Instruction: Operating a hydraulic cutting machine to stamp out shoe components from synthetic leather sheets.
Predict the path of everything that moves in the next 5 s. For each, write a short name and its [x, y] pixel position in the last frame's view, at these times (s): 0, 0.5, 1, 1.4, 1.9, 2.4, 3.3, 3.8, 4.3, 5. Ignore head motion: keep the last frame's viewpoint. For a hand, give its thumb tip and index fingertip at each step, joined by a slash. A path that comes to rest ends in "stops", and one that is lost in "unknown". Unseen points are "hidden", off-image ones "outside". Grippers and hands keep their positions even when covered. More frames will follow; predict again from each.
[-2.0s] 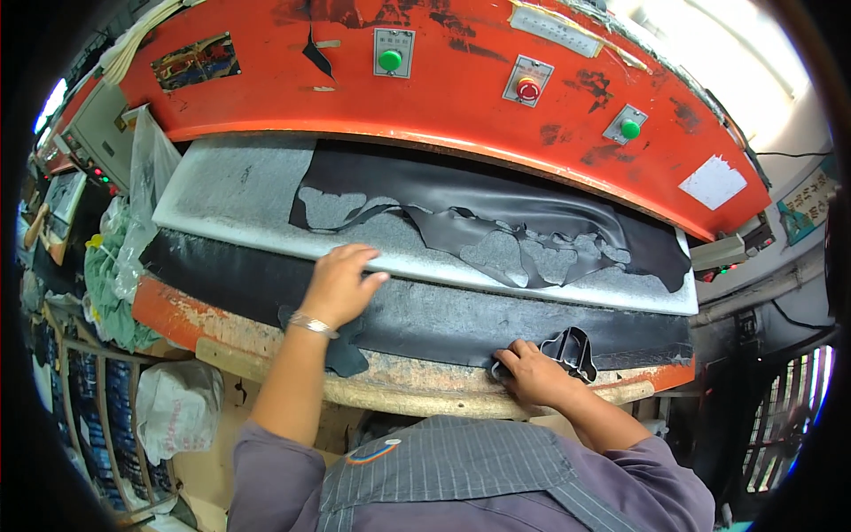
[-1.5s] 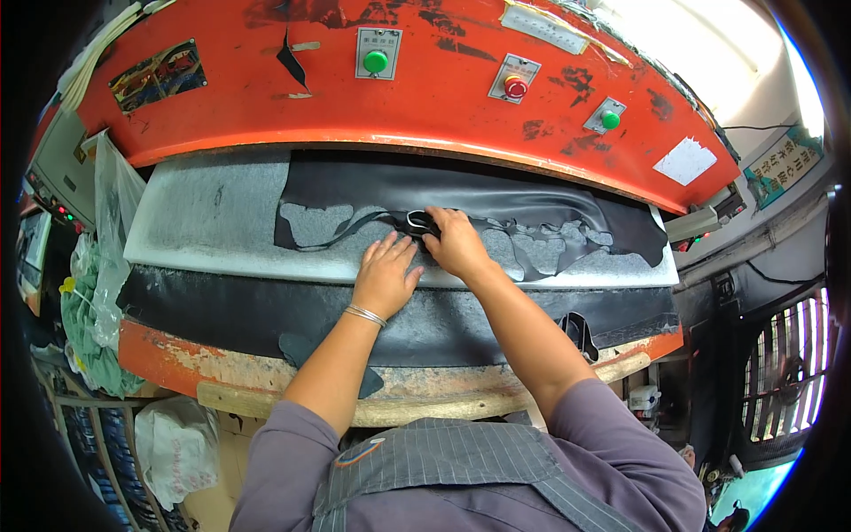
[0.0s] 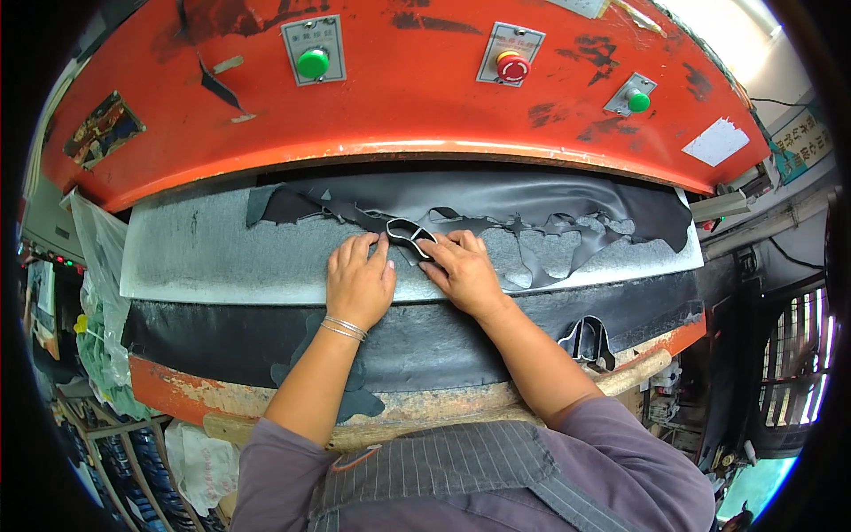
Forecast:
small curved steel cutting die: [411, 239] [421, 218] [421, 218] [421, 218] [421, 258] [452, 240] [445, 204] hidden hidden [435, 184]
left hand: [391, 267]/[385, 239] [318, 132]/[323, 134] [419, 382]/[413, 379] [415, 383]/[408, 380] [423, 301]/[420, 274] [445, 284]/[430, 261] [282, 115]/[279, 141] [333, 153]/[319, 176] [399, 346]/[391, 348] [405, 227]/[399, 214]
right hand: [425, 269]/[423, 241] [659, 115]/[684, 113] [457, 398]/[448, 356] [463, 403]/[453, 383] [423, 245]/[406, 238] [474, 254]/[458, 222] [636, 95]/[677, 93] [586, 147]/[627, 119] [438, 365]/[441, 343] [426, 210]/[433, 186]

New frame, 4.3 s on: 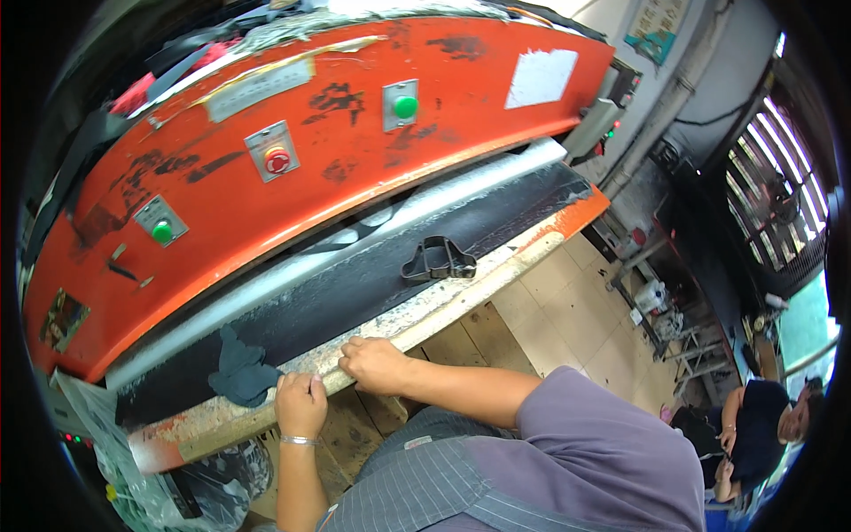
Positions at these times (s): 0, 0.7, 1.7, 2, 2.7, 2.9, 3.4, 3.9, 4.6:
small curved steel cutting die: hidden [290, 250] [432, 227] [436, 229] [453, 228] [455, 232] [448, 236] [446, 234] [425, 203]
left hand: [317, 380]/[315, 385] [295, 289]/[286, 281] [429, 259]/[413, 238] [432, 261]/[417, 241] [433, 264]/[422, 250] [434, 266]/[423, 253] [441, 263]/[427, 248] [439, 260]/[430, 248] [162, 249]/[174, 247]
right hand: [360, 384]/[352, 366] [304, 269]/[300, 248] [452, 236]/[433, 213] [458, 244]/[441, 220] [472, 222]/[442, 223] [474, 232]/[452, 225] [467, 243]/[451, 214] [468, 245]/[454, 221] [433, 120]/[444, 104]

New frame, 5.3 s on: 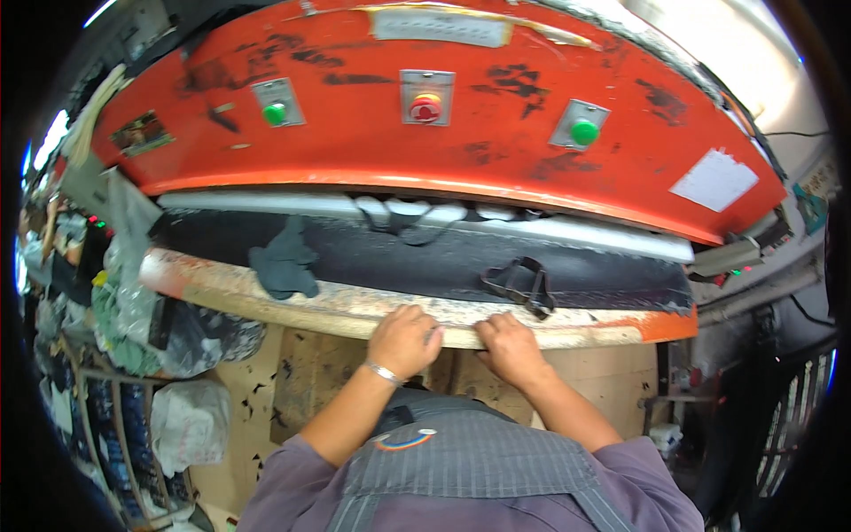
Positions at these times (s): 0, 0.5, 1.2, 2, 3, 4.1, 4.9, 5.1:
small curved steel cutting die: [548, 254] [550, 278] [503, 333] [309, 454] hidden [393, 309] stops
black synthetic leather sheet: [445, 213] [445, 213] [445, 213] [445, 213] [445, 213] [467, 199] [471, 208] [458, 221]
stack of dark grey cut leather pieces: [285, 262] [288, 336] [329, 371] [313, 508] outside hidden hidden hidden
left hand: [439, 331]/[434, 330] [299, 326]/[258, 307] [326, 363]/[295, 337] [310, 501]/[302, 490] [343, 487]/[341, 485] [271, 164]/[254, 171] [259, 162]/[249, 156] [358, 183]/[358, 156]
right hand: [482, 356]/[481, 332] [553, 299]/[548, 269] [505, 339]/[508, 322] [308, 427]/[301, 419] [461, 302]/[456, 287] [546, 238]/[556, 244] [445, 299]/[460, 266] [405, 345]/[398, 294]

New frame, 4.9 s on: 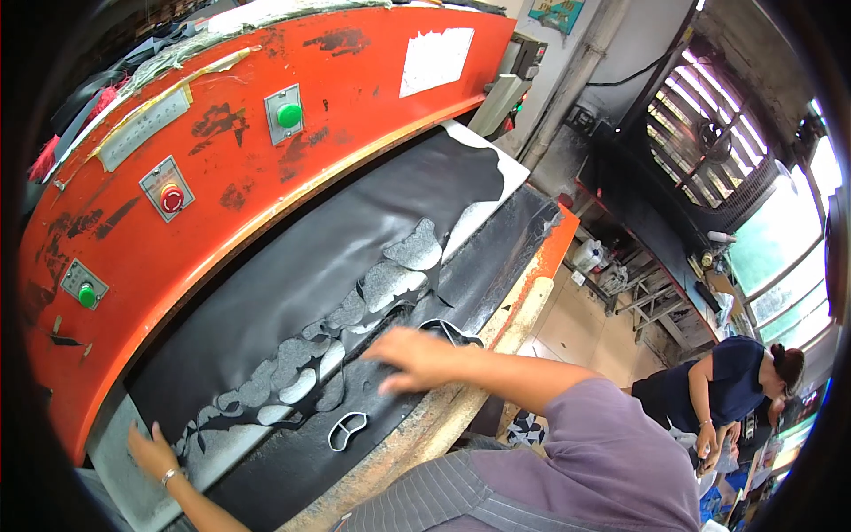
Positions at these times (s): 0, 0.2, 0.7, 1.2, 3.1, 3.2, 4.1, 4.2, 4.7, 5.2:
large winged steel cutting die: [448, 334] [448, 334] [468, 352] [334, 375] [194, 416] [193, 422] [177, 457] stops
black synthetic leather sheet: [319, 286] [320, 324] stops
left hand: [148, 422]/[137, 424] [226, 372]/[202, 349] [292, 499]/[244, 492] [204, 465]/[195, 454] [198, 440]/[165, 426] [196, 439]/[164, 425] [174, 439]/[159, 427] [182, 415]/[179, 403] [265, 503]/[268, 499] outside
right hand: [385, 391]/[365, 355] [400, 448]/[351, 423] [504, 372]/[486, 351] [358, 417]/[336, 392] [206, 404]/[198, 366] [209, 411]/[195, 370] [251, 306]/[263, 242] [336, 155]/[373, 121] [485, 111]/[507, 85] [164, 499]/[151, 506]

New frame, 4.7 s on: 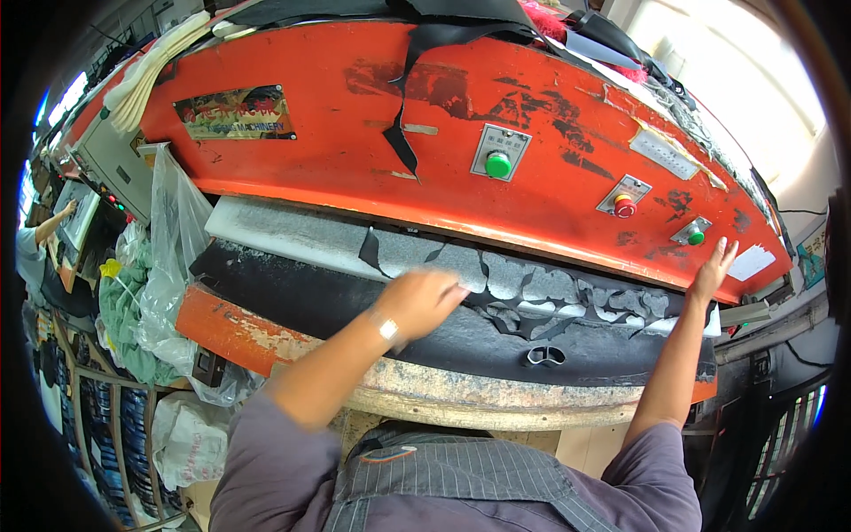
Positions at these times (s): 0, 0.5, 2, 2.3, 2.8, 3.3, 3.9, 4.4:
large winged steel cutting die: [411, 210] [411, 210] [464, 220] [463, 218] [484, 220] [458, 215] [434, 210] [498, 199]
left hand: [465, 291]/[450, 295] [388, 385]/[381, 388] [418, 246]/[423, 214] [414, 242]/[419, 210] [528, 153]/[508, 168] [402, 352]/[385, 360] [427, 309]/[424, 289] [447, 249]/[452, 230]
right hand: [723, 236]/[733, 236] [416, 202]/[399, 189] [488, 261]/[495, 231] [483, 261]/[494, 231] [691, 187]/[703, 204] [489, 250]/[492, 224] [438, 212]/[432, 207] [523, 203]/[528, 190]

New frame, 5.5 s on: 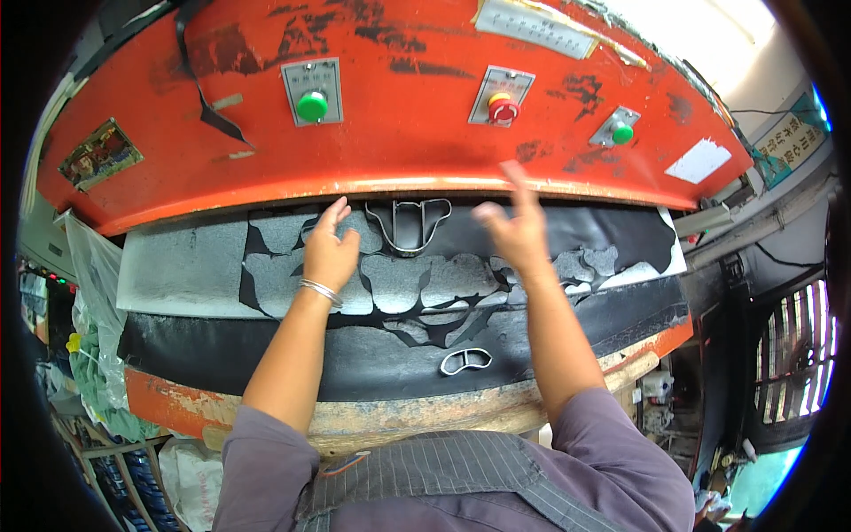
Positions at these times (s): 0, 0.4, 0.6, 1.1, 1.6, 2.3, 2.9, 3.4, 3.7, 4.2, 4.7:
large winged steel cutting die: [408, 223] [408, 223] [408, 223] [408, 223] [420, 282] [482, 265] [481, 265] hidden hidden hidden [480, 229]
left hand: [347, 230]/[339, 199] [343, 139]/[326, 161] [392, 381]/[378, 388] [421, 438]/[411, 439] [405, 385]/[399, 375] [438, 313]/[420, 263] [434, 313]/[410, 264] [329, 159]/[310, 190] [439, 426]/[426, 429] [526, 453]/[512, 450] [443, 372]/[434, 378]
right hand: [479, 210]/[506, 169] [639, 127]/[674, 123] [543, 366]/[537, 328] [502, 439]/[496, 427] [387, 266]/[384, 265] [514, 272]/[517, 253] [509, 300]/[515, 259] [666, 137]/[701, 128] [526, 413]/[519, 379] [584, 351]/[573, 339] [468, 210]/[462, 209]

